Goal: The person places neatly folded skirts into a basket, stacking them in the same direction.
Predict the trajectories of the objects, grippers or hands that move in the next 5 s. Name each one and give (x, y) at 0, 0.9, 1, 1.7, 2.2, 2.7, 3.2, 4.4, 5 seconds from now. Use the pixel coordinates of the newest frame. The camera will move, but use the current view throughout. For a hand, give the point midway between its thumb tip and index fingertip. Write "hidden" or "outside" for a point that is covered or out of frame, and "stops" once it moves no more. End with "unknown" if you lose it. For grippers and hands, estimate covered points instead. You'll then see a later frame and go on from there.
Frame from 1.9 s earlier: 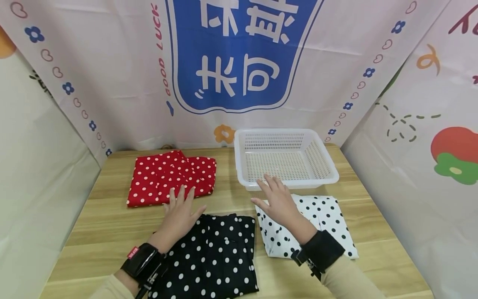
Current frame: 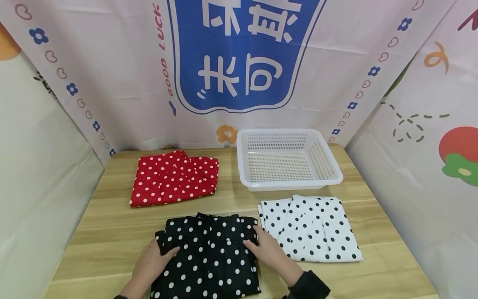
black polka-dot folded skirt: (208, 256) (209, 243) (211, 240) (221, 229) (235, 218) (251, 208) (267, 193) (285, 163) (287, 157)
left hand: (165, 241) (166, 227) (167, 223) (177, 212) (192, 202) (204, 193) (222, 179) (234, 149) (245, 148)
right hand: (242, 233) (247, 214) (249, 210) (260, 202) (272, 193) (286, 187) (302, 178) (317, 150) (315, 143)

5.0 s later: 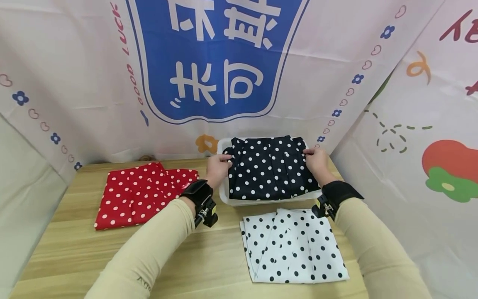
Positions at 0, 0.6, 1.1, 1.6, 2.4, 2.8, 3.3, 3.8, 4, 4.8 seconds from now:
left hand: (225, 160) (229, 160) (230, 164) (219, 165) (170, 188) (160, 204) (149, 213) (147, 215) (145, 217) (142, 218)
right hand: (299, 153) (295, 157) (292, 163) (288, 163) (253, 179) (242, 192) (239, 202) (233, 215) (229, 219) (225, 227)

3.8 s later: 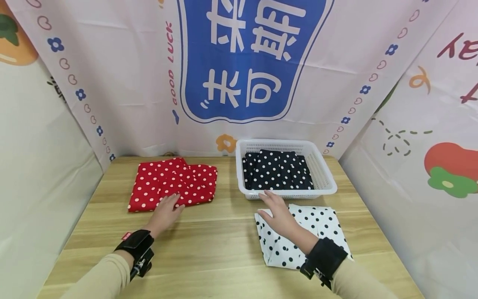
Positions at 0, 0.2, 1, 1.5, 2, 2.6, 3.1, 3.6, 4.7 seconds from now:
red polka-dot folded skirt: (173, 184) (173, 184) (173, 184) (174, 189) (174, 206) (181, 224) (191, 231) (196, 231) (190, 229)
left hand: (176, 200) (174, 202) (171, 204) (169, 213) (169, 237) (173, 260) (183, 271) (148, 242) (137, 235)
right hand: (253, 202) (249, 206) (245, 213) (245, 215) (236, 219) (225, 225) (229, 226) (226, 233) (226, 221)

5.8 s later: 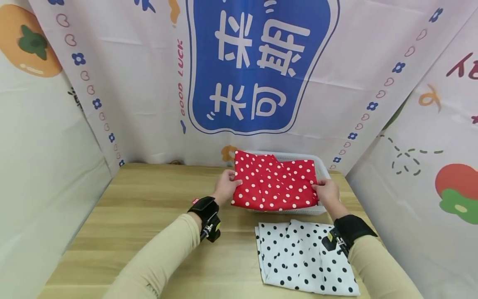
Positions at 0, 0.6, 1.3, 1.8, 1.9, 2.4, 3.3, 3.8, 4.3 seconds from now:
white polka-dot folded skirt: (305, 257) (305, 257) (305, 257) (305, 257) (305, 257) (306, 256) (254, 259) (245, 256) hidden
left hand: (232, 176) (246, 175) (224, 202) (214, 221) (212, 223) (205, 236) (202, 259) (192, 259) unknown
right hand: (307, 184) (311, 181) (330, 206) (330, 229) (331, 233) (333, 252) (285, 256) (280, 250) unknown

